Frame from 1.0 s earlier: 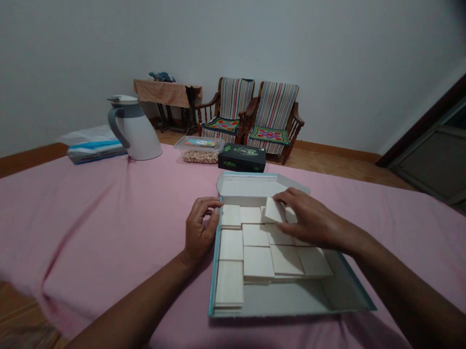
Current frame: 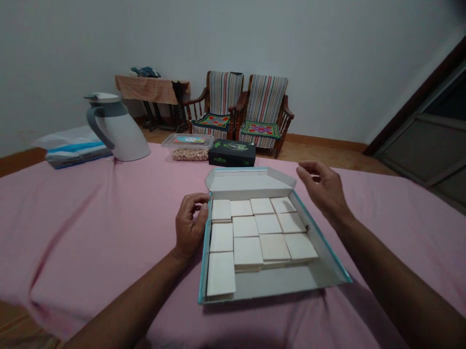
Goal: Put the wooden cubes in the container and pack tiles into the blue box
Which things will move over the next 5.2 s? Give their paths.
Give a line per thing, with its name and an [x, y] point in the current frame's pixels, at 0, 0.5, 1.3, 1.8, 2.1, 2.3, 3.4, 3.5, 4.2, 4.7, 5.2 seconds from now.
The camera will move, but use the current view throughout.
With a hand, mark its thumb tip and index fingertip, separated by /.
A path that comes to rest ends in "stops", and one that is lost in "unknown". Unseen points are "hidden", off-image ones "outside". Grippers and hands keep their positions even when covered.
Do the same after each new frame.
blue cartoon box: [262, 242] [268, 241] [273, 230] [273, 246] [272, 247] [269, 246] [308, 168] [308, 167] [296, 165] stops
left hand: [207, 206]/[209, 200] [222, 196]/[224, 192] [197, 181]/[214, 187] [222, 201]/[215, 200] [222, 199]/[217, 184] unknown
right hand: [296, 169]/[295, 169] [297, 183]/[283, 190] [320, 175]/[293, 185] [299, 185]/[300, 200] [295, 187]/[298, 201] [305, 188]/[292, 190] [341, 166]/[326, 162] [341, 164]/[326, 160] [334, 174]/[321, 175] [373, 214]/[391, 214] [382, 208]/[394, 204]

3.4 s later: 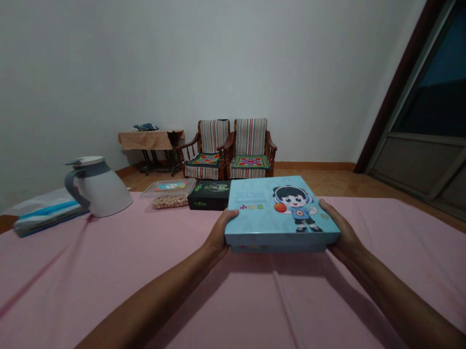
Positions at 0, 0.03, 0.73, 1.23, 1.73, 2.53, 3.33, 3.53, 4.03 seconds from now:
blue cartoon box: [278, 213] [279, 211] [276, 203] stops
left hand: [238, 211]/[243, 207] [241, 208]/[245, 204] [240, 207]/[243, 207] [285, 327]/[288, 275] unknown
right hand: [315, 204]/[301, 200] [315, 201]/[301, 197] [318, 208]/[308, 208] [376, 253]/[398, 249] [386, 242]/[398, 234] [332, 213]/[345, 210] [319, 247]/[326, 236] stops

